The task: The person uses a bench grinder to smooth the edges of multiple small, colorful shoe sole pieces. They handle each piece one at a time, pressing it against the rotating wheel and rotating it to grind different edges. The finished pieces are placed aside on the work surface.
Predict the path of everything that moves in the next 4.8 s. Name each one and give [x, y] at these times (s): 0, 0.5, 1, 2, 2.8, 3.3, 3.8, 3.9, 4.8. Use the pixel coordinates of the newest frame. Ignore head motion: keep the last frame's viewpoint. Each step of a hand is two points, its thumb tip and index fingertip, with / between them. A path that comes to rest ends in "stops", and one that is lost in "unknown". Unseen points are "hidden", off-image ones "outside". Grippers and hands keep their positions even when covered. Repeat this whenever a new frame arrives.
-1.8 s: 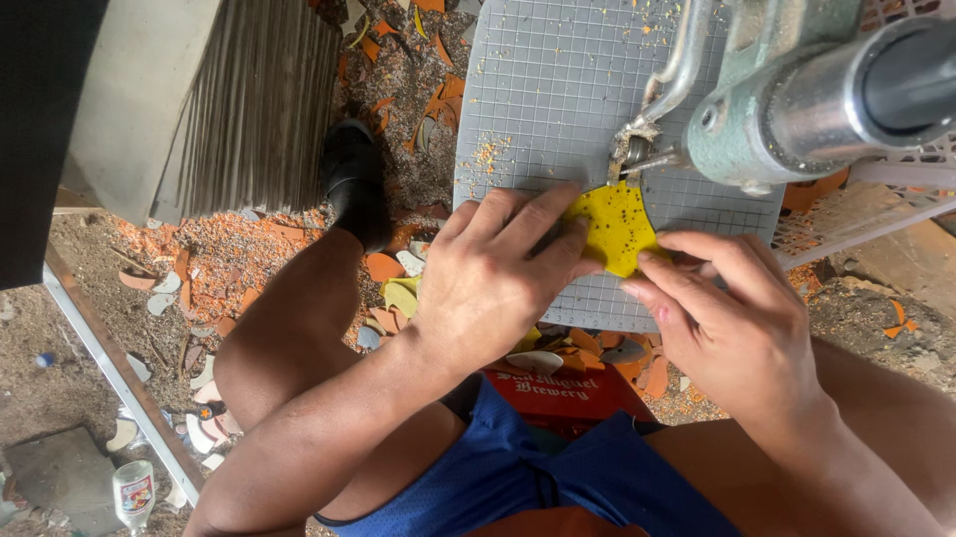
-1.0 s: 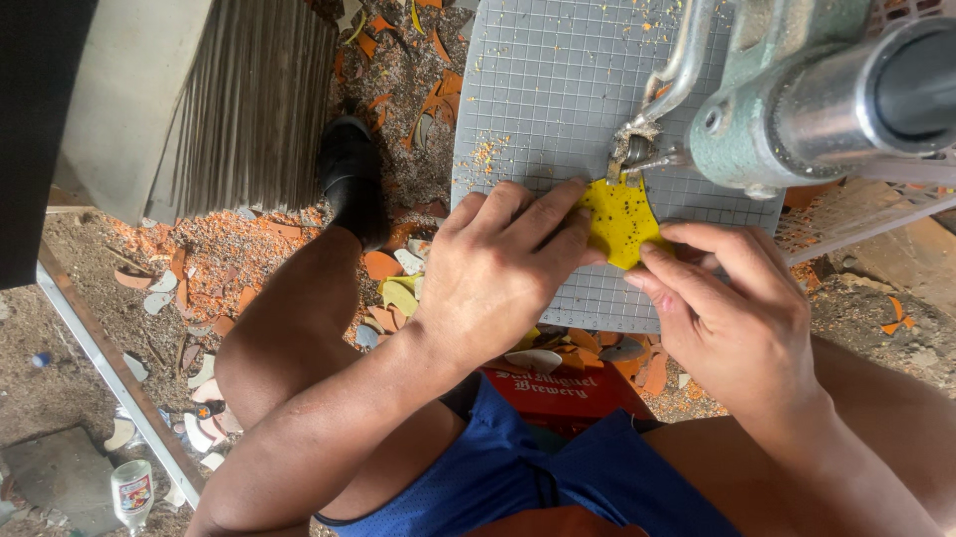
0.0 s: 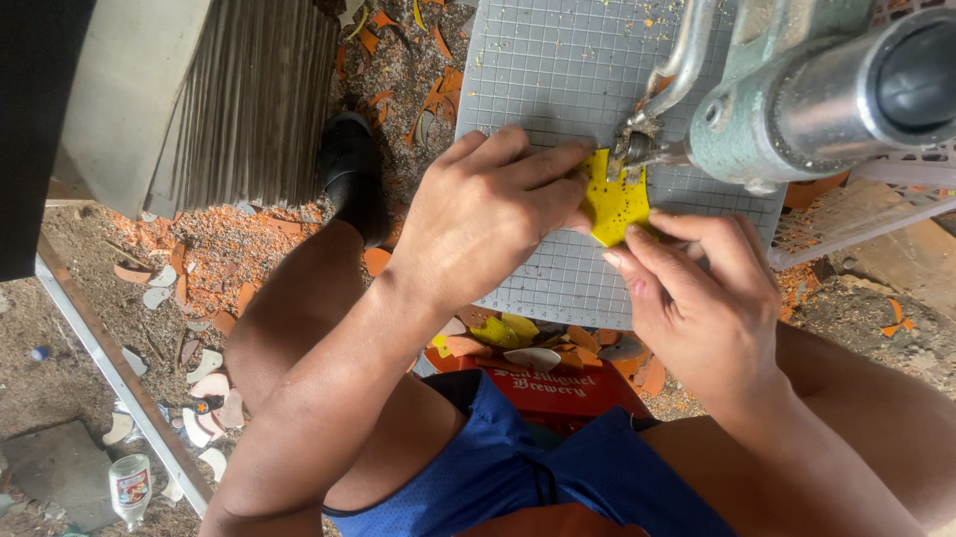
yellow speckled sole piece: [615, 200] [612, 187] [609, 171] [613, 160] [618, 138] [623, 117] [632, 102] [634, 99] [673, 79]
left hand: [578, 225]/[566, 190] [573, 208]/[569, 175] [574, 194]/[566, 153] [626, 238]/[586, 182] [610, 223]/[583, 167] [604, 214]/[590, 148] [598, 202]/[595, 131] [598, 200]/[595, 129] [602, 115]/[628, 89]
right hand: [630, 257]/[631, 226] [611, 247]/[622, 219] [601, 243]/[621, 211] [640, 235]/[686, 146] [633, 222]/[691, 170] [655, 195]/[667, 163] [656, 199]/[668, 175] [652, 191]/[664, 171] [668, 207]/[683, 168]

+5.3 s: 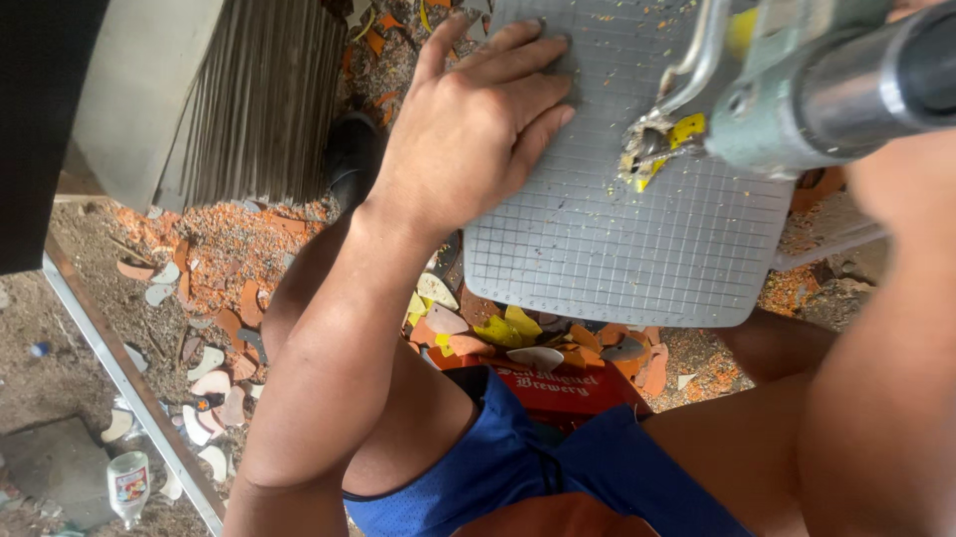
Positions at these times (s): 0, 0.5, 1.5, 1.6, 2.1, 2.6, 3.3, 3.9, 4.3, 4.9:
plain yellow sole piece: hidden hidden [602, 326] [614, 291] [626, 245] [634, 228] [637, 225] [635, 218] [634, 210] [628, 200]
left hand: [559, 114]/[558, 89] [509, 130]/[501, 112] [527, 146]/[522, 116] [538, 169]/[537, 137] [583, 281]/[589, 232] [591, 254]/[591, 211] [589, 249]/[592, 208] [585, 231]/[592, 195] [582, 220]/[593, 183] [575, 197]/[578, 176]
right hand: [832, 121]/[854, 100] [557, 320]/[560, 310] [651, 349]/[638, 337] [668, 302]/[653, 291] [659, 317]/[651, 271] [664, 300]/[666, 260] [665, 294]/[668, 253] [661, 284]/[666, 240] [657, 274]/[662, 233] [644, 264]/[654, 223]

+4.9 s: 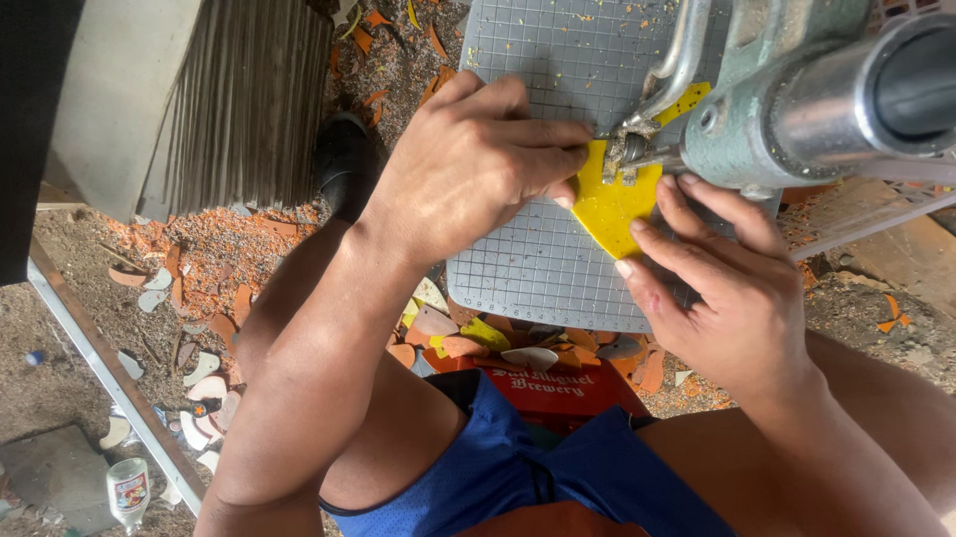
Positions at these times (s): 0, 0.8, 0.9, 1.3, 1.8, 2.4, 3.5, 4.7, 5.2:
plain yellow sole piece: [614, 197] [610, 178] [610, 174] [610, 160] [603, 158] [609, 144] [624, 107] [650, 37] outside
left hand: [559, 194]/[561, 172] [566, 165]/[570, 136] [564, 161]/[572, 131] [567, 145]/[573, 105] [622, 241]/[574, 177] [604, 224]/[582, 161] [595, 203]/[594, 132] [579, 72]/[581, 20] [536, 82]/[528, 54]
right hand: [631, 263]/[641, 221] [618, 246]/[636, 203] [617, 243]/[635, 200] [609, 232]/[631, 191] [666, 193]/[666, 170] [661, 184]/[663, 166] [662, 178]/[670, 171] [786, 106]/[807, 75] [787, 128]/[800, 89]

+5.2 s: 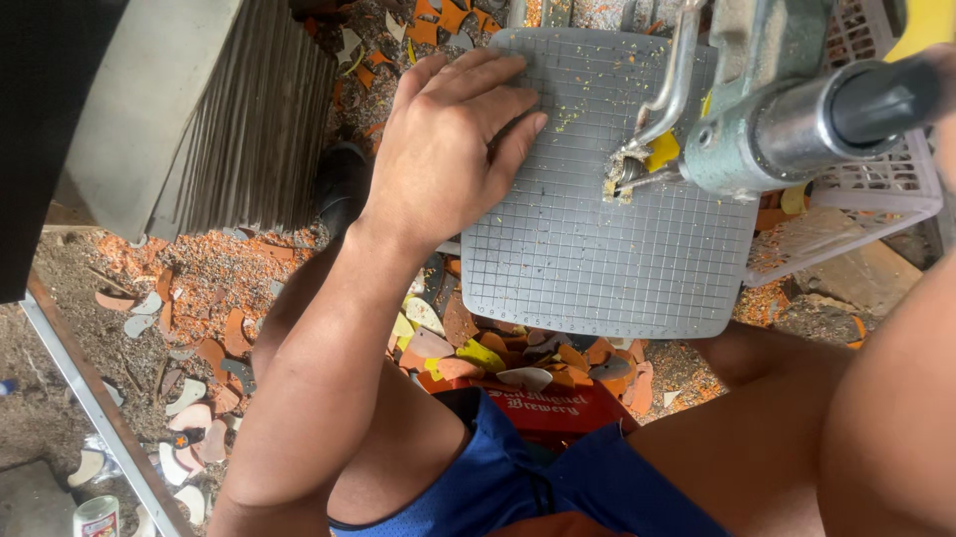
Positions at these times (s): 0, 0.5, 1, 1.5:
plain yellow offcut: [662, 149] [662, 93] hidden hidden
left hand: [534, 122]/[526, 98] [497, 158]/[491, 142] [470, 162]/[467, 143] [475, 164]/[470, 146]
right hand: [752, 162]/[761, 128] [637, 180]/[649, 145] [554, 347]/[561, 329] [532, 387]/[523, 358]

